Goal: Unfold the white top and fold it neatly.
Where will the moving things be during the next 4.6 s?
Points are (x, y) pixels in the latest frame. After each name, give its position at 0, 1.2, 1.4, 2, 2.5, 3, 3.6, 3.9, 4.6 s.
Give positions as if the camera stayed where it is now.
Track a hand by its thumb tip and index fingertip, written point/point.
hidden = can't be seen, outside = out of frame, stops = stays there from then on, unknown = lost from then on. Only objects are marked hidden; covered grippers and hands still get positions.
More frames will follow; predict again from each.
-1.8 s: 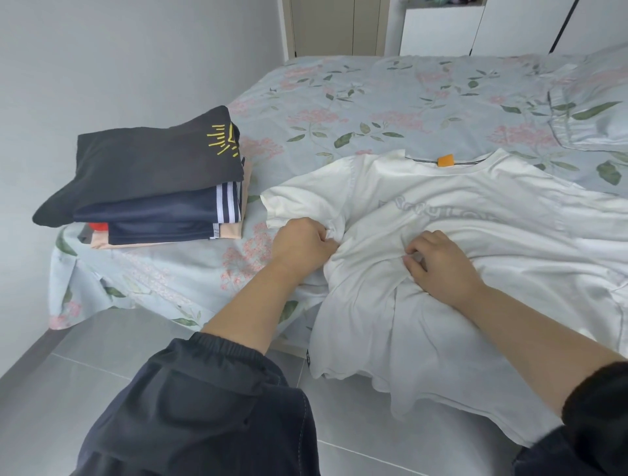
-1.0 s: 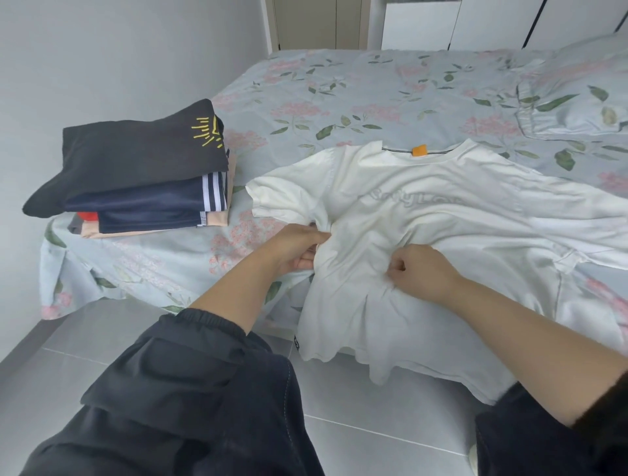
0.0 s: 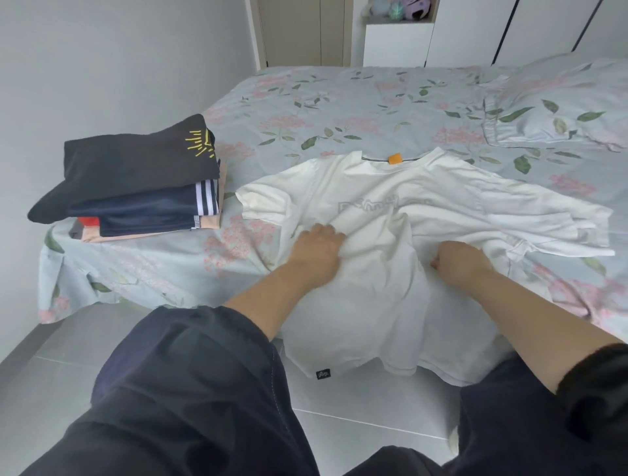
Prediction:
white T-shirt: (392, 255) (394, 250) (394, 252) (380, 251) (377, 237) (386, 246) (388, 247) stops
left hand: (336, 254)/(342, 232) (438, 286)/(446, 256) (415, 269)/(419, 245) (258, 206)/(253, 211) (279, 180)/(281, 174) (326, 233)/(327, 211) (334, 225)/(330, 204) (342, 227)/(331, 205) (452, 235)/(448, 213)
right hand: (430, 259)/(441, 260) (540, 271)/(548, 243) (469, 265)/(471, 245) (361, 218)/(366, 197) (359, 200)/(362, 190) (374, 198)/(380, 200) (358, 214)/(358, 196) (363, 217)/(363, 201) (497, 219)/(508, 203)

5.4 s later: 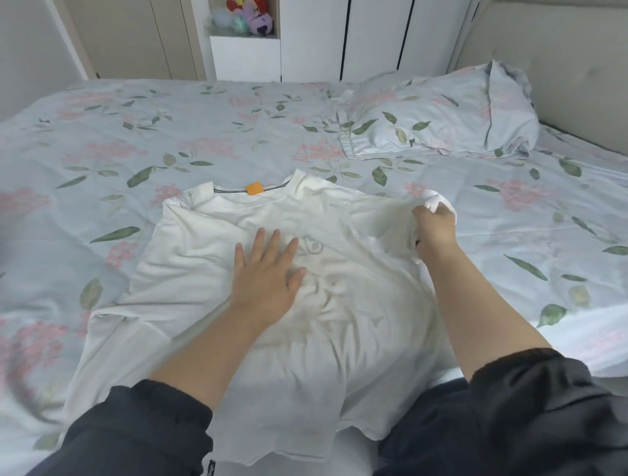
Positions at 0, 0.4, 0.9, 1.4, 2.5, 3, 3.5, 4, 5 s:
white T-shirt: (270, 314) (255, 312) (270, 315) (269, 293) (260, 315) (262, 344) (272, 336) (278, 331) (279, 332)
left hand: (298, 267)/(292, 236) (240, 257)/(231, 233) (261, 265)/(258, 242) (221, 222)/(209, 204) (161, 201)/(166, 198) (140, 268)/(148, 277) (244, 290)/(253, 261) (153, 236)/(145, 235) (213, 262)/(219, 240)
right hand: (417, 213)/(413, 209) (307, 256)/(313, 236) (312, 272)/(319, 251) (288, 225)/(293, 204) (326, 197)/(317, 192) (340, 245)/(328, 252) (302, 259)/(290, 240) (357, 218)/(360, 232) (311, 253)/(308, 233)

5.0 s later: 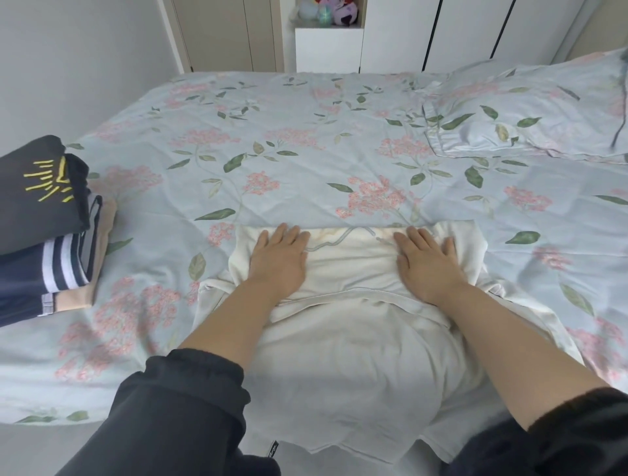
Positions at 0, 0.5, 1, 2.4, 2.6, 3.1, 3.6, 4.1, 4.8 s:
white T-shirt: (358, 329) (356, 330) (363, 322) (349, 255) (348, 273) (358, 272) (352, 276) (357, 278) (358, 276)
left hand: (301, 250)/(306, 229) (284, 257)/(281, 237) (264, 211)/(247, 193) (238, 152)/(255, 136) (246, 224)/(263, 213) (249, 190)/(259, 179) (295, 219)/(279, 231) (336, 220)/(334, 197) (337, 216)/(332, 203)
right hand: (399, 253)/(396, 232) (417, 261)/(421, 243) (474, 191)/(468, 184) (451, 135)/(437, 125) (469, 217)/(445, 205) (465, 201)/(449, 189) (444, 234)/(442, 237) (447, 183)/(455, 190) (477, 195)/(468, 183)

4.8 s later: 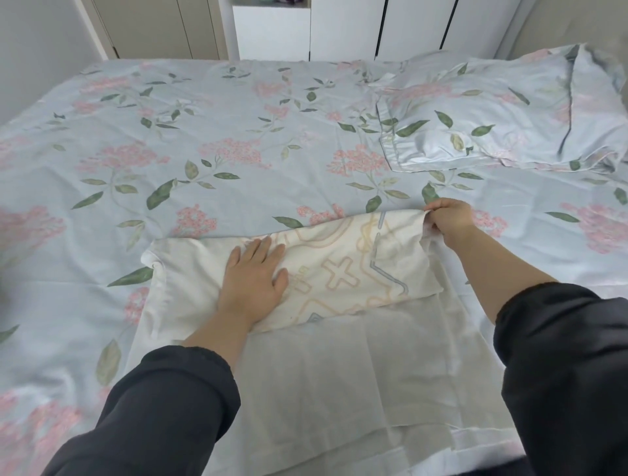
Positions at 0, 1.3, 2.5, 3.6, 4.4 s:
white T-shirt: (314, 329) (305, 327) (310, 328) (313, 309) (310, 313)
left hand: (284, 269)/(280, 244) (279, 266)/(276, 241) (247, 261)/(246, 229) (192, 312)/(205, 292) (268, 301)/(268, 270)
right hand: (435, 224)/(425, 213) (362, 234)/(378, 215) (329, 252)/(317, 217) (405, 275)/(398, 266) (336, 293)/(332, 267)

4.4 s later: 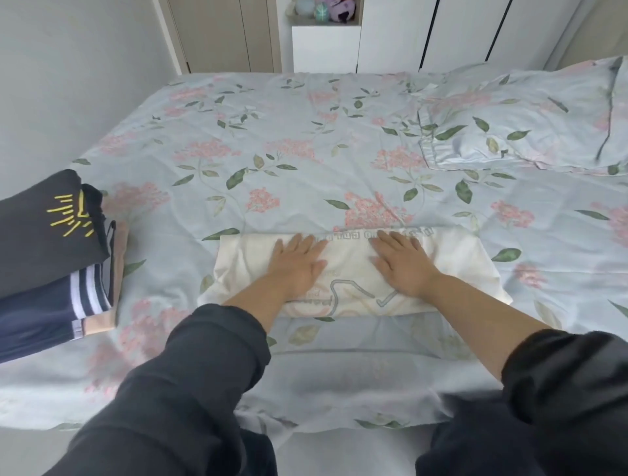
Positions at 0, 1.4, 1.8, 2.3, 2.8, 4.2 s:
left hand: (321, 259)/(322, 237) (262, 283)/(251, 297) (238, 240)/(238, 240) (259, 225)/(262, 207) (289, 231)/(283, 226) (359, 259)/(360, 237)
right hand: (375, 257)/(373, 239) (446, 290)/(439, 286) (378, 277)/(377, 254) (387, 255)/(387, 242) (404, 224)/(411, 227) (416, 258)/(422, 238)

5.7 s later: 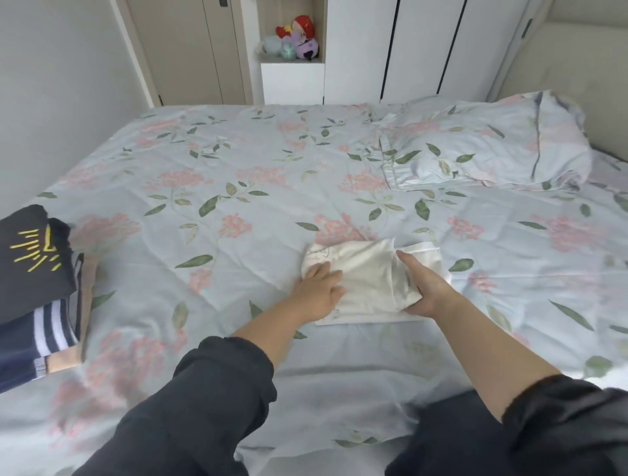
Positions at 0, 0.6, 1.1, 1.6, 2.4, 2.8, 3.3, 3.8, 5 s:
white T-shirt: (368, 281) (388, 281) (387, 285) (388, 287) (388, 284) (388, 284) (392, 281) (287, 238) outside
left hand: (340, 284)/(339, 267) (380, 289)/(375, 265) (330, 245)/(314, 247) (330, 246)/(316, 240) (374, 288)/(365, 260) (361, 281)/(336, 255) (357, 290)/(357, 290) (227, 235)/(245, 244) outside
right hand: (390, 255)/(376, 266) (434, 279)/(447, 258) (434, 245)/(446, 251) (443, 242)/(446, 252) (418, 270)/(444, 264) (418, 280)/(437, 288) (424, 285)/(424, 282) (332, 227)/(318, 221) outside

